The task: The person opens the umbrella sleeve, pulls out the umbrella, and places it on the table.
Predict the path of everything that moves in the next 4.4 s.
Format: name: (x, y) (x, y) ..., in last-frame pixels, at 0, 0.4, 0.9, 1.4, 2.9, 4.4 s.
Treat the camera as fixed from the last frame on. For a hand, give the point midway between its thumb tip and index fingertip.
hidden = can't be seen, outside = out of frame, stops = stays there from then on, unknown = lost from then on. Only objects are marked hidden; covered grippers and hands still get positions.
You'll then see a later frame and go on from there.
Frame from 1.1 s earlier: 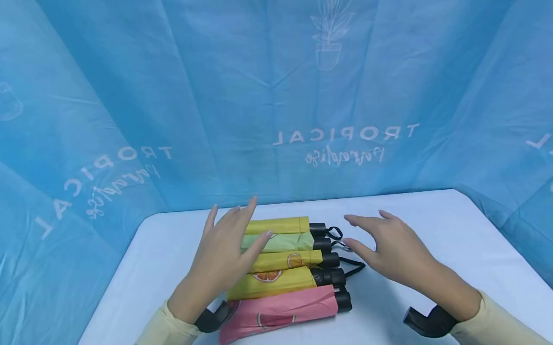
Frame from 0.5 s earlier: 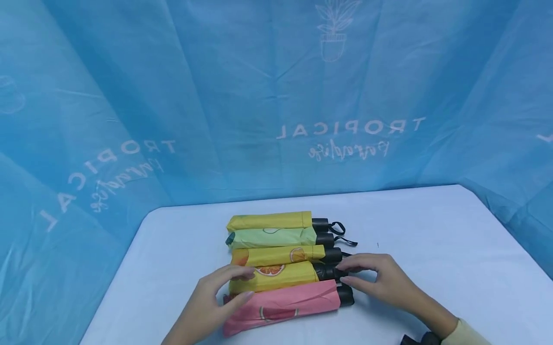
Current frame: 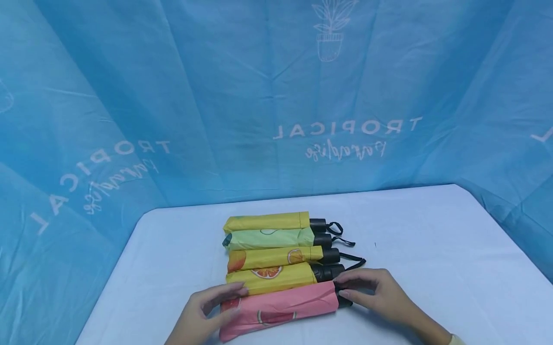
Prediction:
pink watermelon-print umbrella sleeve: (278, 309) (278, 310) (277, 312) (276, 303) (281, 297) (274, 300)
black and pink folded umbrella: (343, 295) (343, 297) (344, 302) (348, 295) (366, 291) (369, 294)
left hand: (239, 292) (243, 306) (246, 312) (240, 301) (241, 293) (226, 294)
right hand: (333, 284) (333, 293) (328, 300) (334, 292) (358, 285) (386, 284)

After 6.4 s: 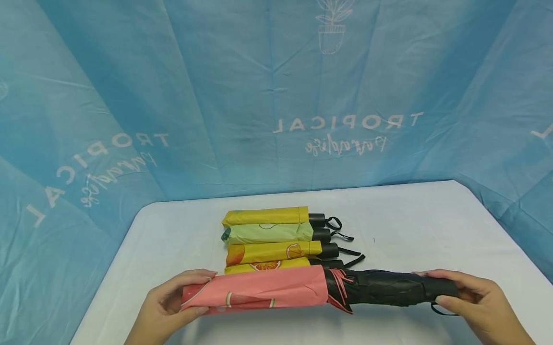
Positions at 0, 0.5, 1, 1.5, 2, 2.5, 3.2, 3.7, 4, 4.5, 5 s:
pink watermelon-print umbrella sleeve: (257, 290) (256, 292) (253, 295) (252, 295) (253, 301) (252, 304) (256, 311) (257, 320) (262, 322) stops
black and pink folded umbrella: (380, 287) (393, 291) (408, 295) (412, 301) (416, 302) (414, 308) (414, 313) (414, 313) (415, 314) (414, 316) (408, 321)
left hand: (205, 288) (203, 290) (201, 292) (203, 292) (206, 294) (206, 298) (215, 305) (217, 311) (220, 314) (221, 312) (207, 295)
right hand: (424, 280) (440, 282) (455, 285) (458, 291) (459, 291) (456, 295) (454, 304) (454, 303) (454, 302) (455, 299) (465, 268)

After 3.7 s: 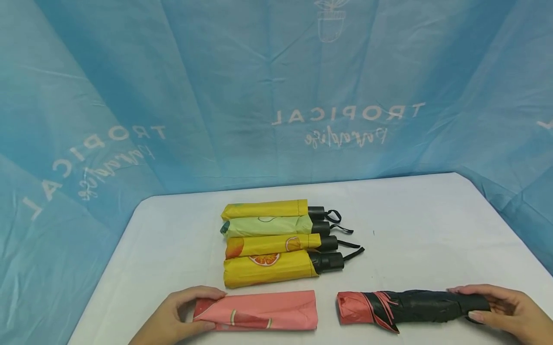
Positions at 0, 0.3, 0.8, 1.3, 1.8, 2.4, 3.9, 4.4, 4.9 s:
pink watermelon-print umbrella sleeve: (256, 312) (260, 315) (262, 318) stops
black and pink folded umbrella: (412, 307) (414, 308) (413, 311) (407, 317) stops
left hand: (216, 304) (219, 307) (220, 305) (205, 288) (219, 256) (238, 265) (244, 275) (242, 273) (237, 267)
right hand: (453, 296) (454, 295) (455, 292) (465, 261) (384, 225) (327, 250) (318, 267) (318, 269) (324, 261)

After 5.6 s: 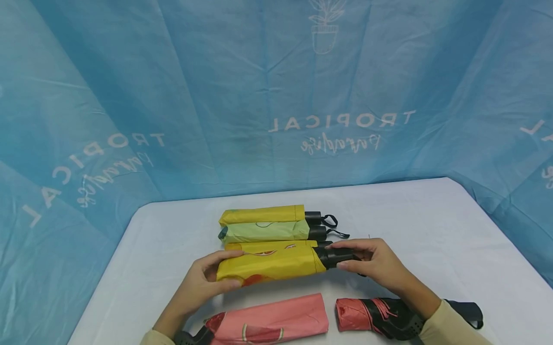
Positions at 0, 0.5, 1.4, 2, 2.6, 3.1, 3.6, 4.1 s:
yellow orange-print umbrella sleeve: (270, 265) (270, 265) (268, 261) (268, 262) (265, 262) (261, 262) stops
left hand: (237, 265) (237, 264) (232, 262) (231, 264) (229, 264) (224, 263) stops
right hand: (328, 253) (329, 252) (330, 251) (333, 250) (339, 249) (342, 247) stops

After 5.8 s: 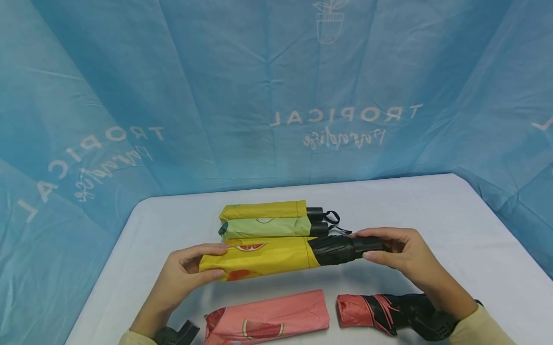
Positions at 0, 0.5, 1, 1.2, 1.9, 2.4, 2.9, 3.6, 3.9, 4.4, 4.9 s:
black and light green folded umbrella: (339, 249) (339, 249) (340, 249) (340, 249) (342, 249) (342, 248) (342, 249) (346, 247) stops
right hand: (353, 241) (354, 240) (355, 240) (356, 240) (358, 240) (359, 240) (359, 240) (366, 238) (370, 237) (373, 236) (377, 235)

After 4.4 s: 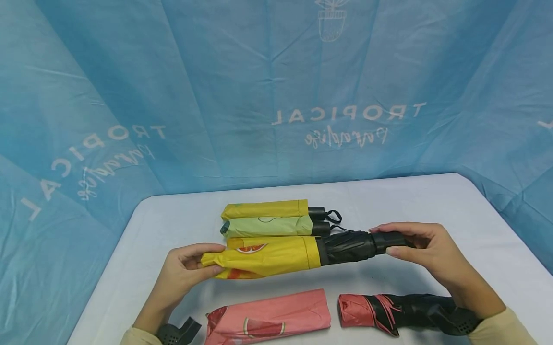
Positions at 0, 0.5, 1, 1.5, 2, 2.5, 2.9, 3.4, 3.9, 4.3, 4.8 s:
yellow orange-print umbrella sleeve: (261, 258) (259, 258) (250, 249) (251, 250) (253, 252) (256, 253) (247, 248) (257, 262) (260, 269) (266, 277) (269, 280)
black and light green folded umbrella: (351, 246) (351, 246) (361, 237) (368, 239) (372, 242) (376, 243) (387, 237) (400, 245) (411, 261) (397, 269) (391, 271)
left hand: (218, 256) (215, 255) (208, 248) (208, 249) (207, 250) (210, 252) (201, 248) (211, 254) (218, 262) (222, 268) (227, 273)
right hand: (375, 236) (380, 235) (397, 227) (410, 230) (415, 232) (419, 233) (435, 229) (447, 238) (456, 254) (439, 257) (430, 260)

